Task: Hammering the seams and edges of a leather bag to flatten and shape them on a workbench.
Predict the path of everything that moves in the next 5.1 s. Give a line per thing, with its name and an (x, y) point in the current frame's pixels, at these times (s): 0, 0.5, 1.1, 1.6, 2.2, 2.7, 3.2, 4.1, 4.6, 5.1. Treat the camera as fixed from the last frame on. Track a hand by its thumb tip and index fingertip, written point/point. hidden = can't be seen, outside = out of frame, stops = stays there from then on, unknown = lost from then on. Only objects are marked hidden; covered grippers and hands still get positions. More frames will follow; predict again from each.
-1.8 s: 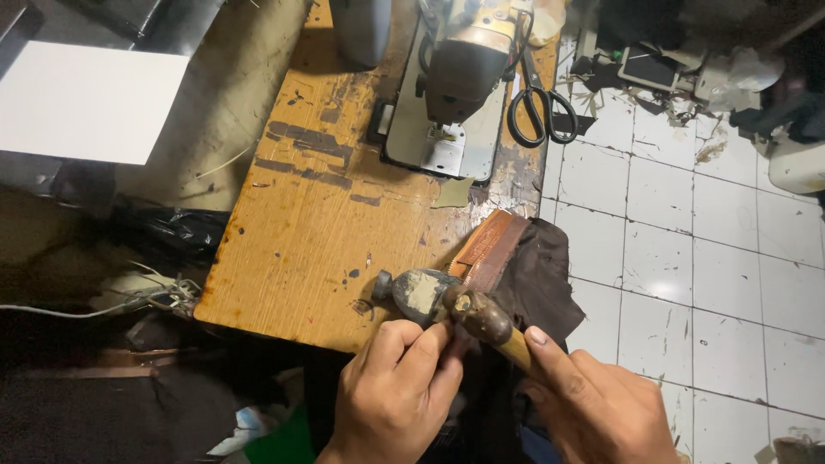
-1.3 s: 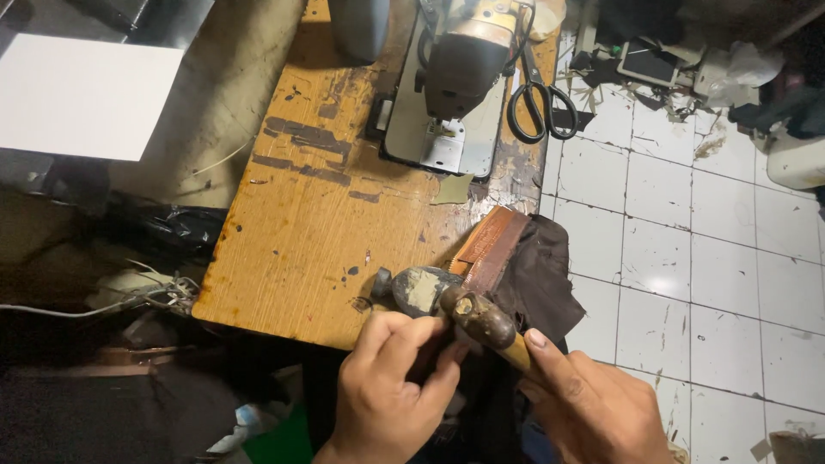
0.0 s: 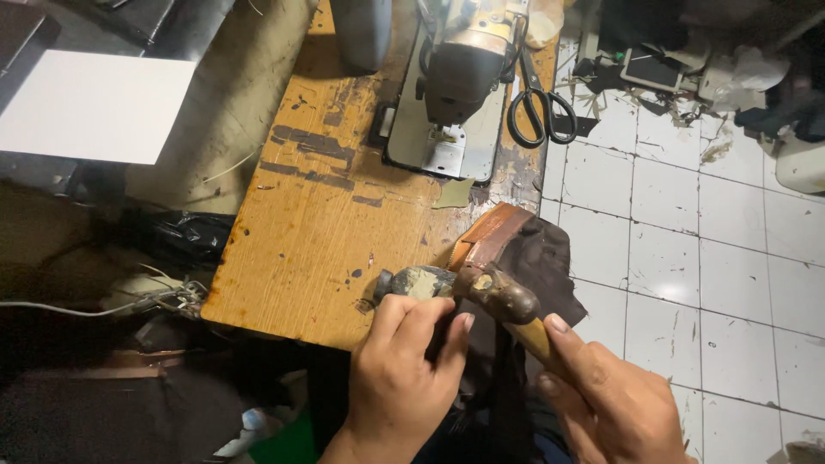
ball-peen hammer with wooden handle: (522, 322) (509, 315) (504, 324) (505, 323) (516, 313) (510, 329) (525, 234) (536, 294) (515, 294) (506, 305)
brown leather zipper bag with dark lining: (513, 275) (518, 269) (518, 274) (516, 278) (517, 278) (515, 284) (496, 321) (505, 316) (491, 312) (492, 314)
left hand: (464, 318)/(451, 306) (456, 333)/(447, 313) (445, 333)/(442, 313) (447, 347)/(430, 319) (449, 334)/(442, 313) (447, 333)/(441, 315) (451, 341)/(445, 318) (460, 324)/(452, 290) (447, 332)/(440, 307) (450, 330)/(439, 304)
right hand: (549, 379)/(556, 319) (533, 367)/(540, 309) (542, 370)/(536, 319) (535, 375)/(536, 317) (549, 371)/(553, 313) (540, 378)/(542, 325) (491, 307)/(524, 288) (556, 354)/(576, 296) (538, 342)/(547, 289) (534, 345)/(539, 299)

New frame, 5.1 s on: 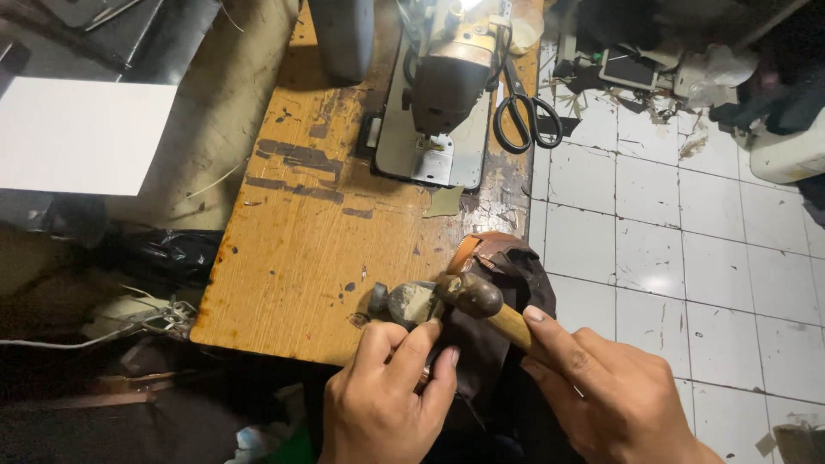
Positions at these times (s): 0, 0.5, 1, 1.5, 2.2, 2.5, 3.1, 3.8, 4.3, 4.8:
ball-peen hammer with wooden handle: (504, 320) (500, 328) (511, 325) (511, 323) (503, 324) (503, 331) (512, 319) (502, 316) (503, 338) (506, 318)
brown leather zipper bag with dark lining: (490, 330) (492, 333) (493, 333) (495, 328) (494, 333) (495, 338) (495, 327) (493, 328) (499, 315) (506, 333)
right hand: (534, 359)/(536, 314) (528, 369)/(532, 322) (535, 369)/(545, 321) (534, 361)/(543, 316) (533, 368)/(536, 322) (536, 370)/(534, 324) (536, 362)/(539, 315) (533, 360)/(536, 317) (532, 373)/(535, 330) (528, 360)/(537, 316)

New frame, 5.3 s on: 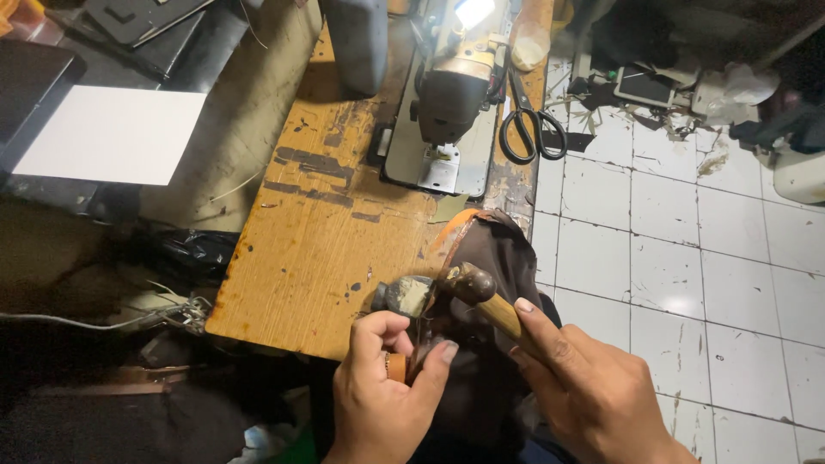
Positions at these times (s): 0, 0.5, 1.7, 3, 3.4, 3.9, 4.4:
ball-peen hammer with wooden handle: (495, 307) (500, 309) (487, 315) (490, 310) (493, 312) (485, 323) (483, 327)
left hand: (447, 349)/(403, 328) (434, 342)/(418, 318) (432, 337)/(425, 320) (442, 343)/(416, 319) (427, 335)/(420, 316) stops
right hand: (524, 355)/(525, 308) (524, 353)/(529, 307) (516, 354)/(512, 309) (513, 350)/(515, 303) (513, 349)/(516, 303) (506, 358)/(510, 311) (512, 367)/(509, 317)

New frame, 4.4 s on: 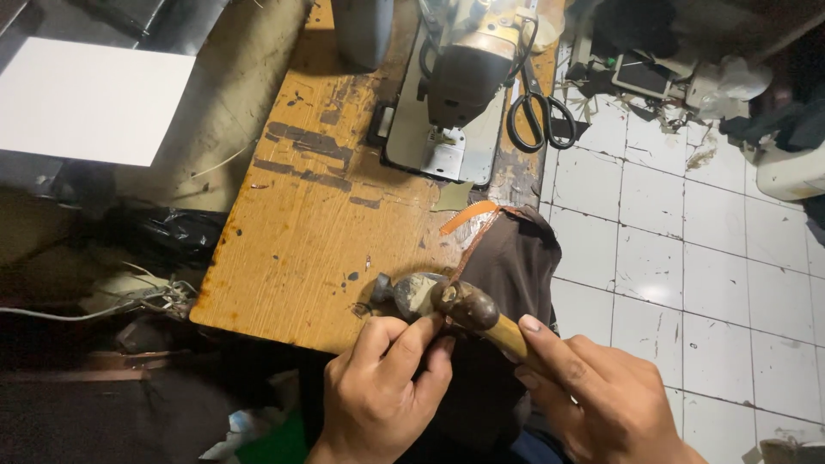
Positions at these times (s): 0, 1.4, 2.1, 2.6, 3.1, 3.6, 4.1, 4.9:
ball-peen hammer with wooden handle: (499, 330) (495, 347) (502, 330) (509, 341) (505, 341) (503, 338) (509, 324) (499, 338)
brown leather zipper bag with dark lining: (490, 342) (493, 325) (489, 351) (490, 358) (485, 358) (481, 352) (480, 342) (488, 351)
left hand: (442, 337)/(434, 317) (443, 342)/(433, 328) (458, 336)/(439, 318) (455, 338)/(434, 313) (453, 336)/(436, 316) (443, 354)/(401, 325) (455, 348)/(406, 327) (461, 344)/(404, 326)

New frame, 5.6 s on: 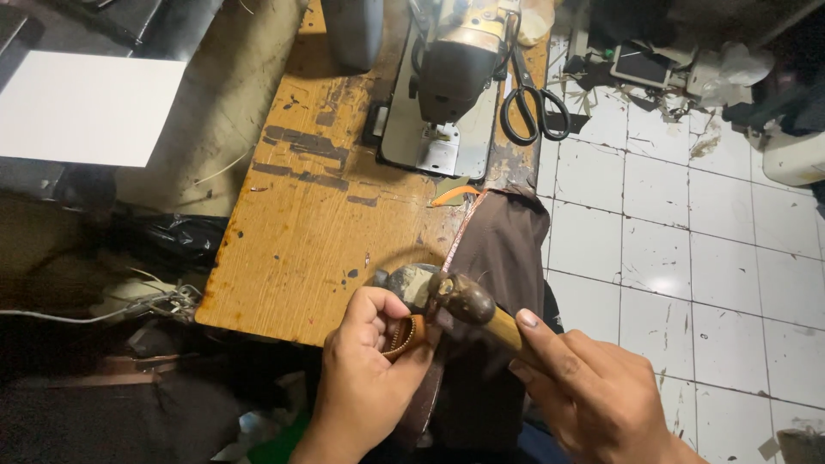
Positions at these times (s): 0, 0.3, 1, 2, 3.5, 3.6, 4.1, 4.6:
ball-peen hammer with wooden handle: (496, 322) (499, 329) (491, 333) (501, 304) (480, 325) (484, 330) (595, 198) (492, 195)
brown leather zipper bag with dark lining: (481, 335) (478, 336) (473, 343) (470, 332) (472, 342) (472, 341) (515, 351) (577, 395)
left hand: (436, 334)/(404, 321) (436, 329)/(403, 322) (437, 329)/(401, 323) (432, 319)/(401, 336) (436, 327)/(397, 354) (435, 326)/(395, 356) (459, 434)/(472, 413) outside
right hand: (520, 358)/(529, 316) (520, 364)/(528, 319) (522, 366)/(524, 325) (530, 353)/(533, 299) (507, 364)/(511, 317) (508, 365)/(512, 321) (600, 252)/(614, 219) (504, 220)/(506, 195)

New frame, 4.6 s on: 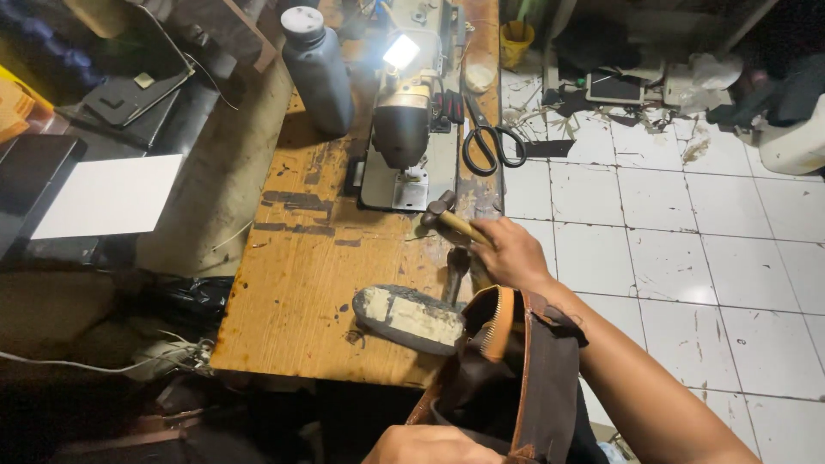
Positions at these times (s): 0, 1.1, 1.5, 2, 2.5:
ball-peen hammer with wooden handle: (460, 226) (478, 243) stops
brown leather zipper bag with dark lining: (509, 380) (623, 426) (657, 424) (704, 423) (680, 407)
left hand: (467, 453)/outside outside outside outside outside
right hand: (473, 245)/(472, 224) (720, 368)/(711, 385) (817, 399)/(780, 394) outside/(813, 395) outside/(802, 378)

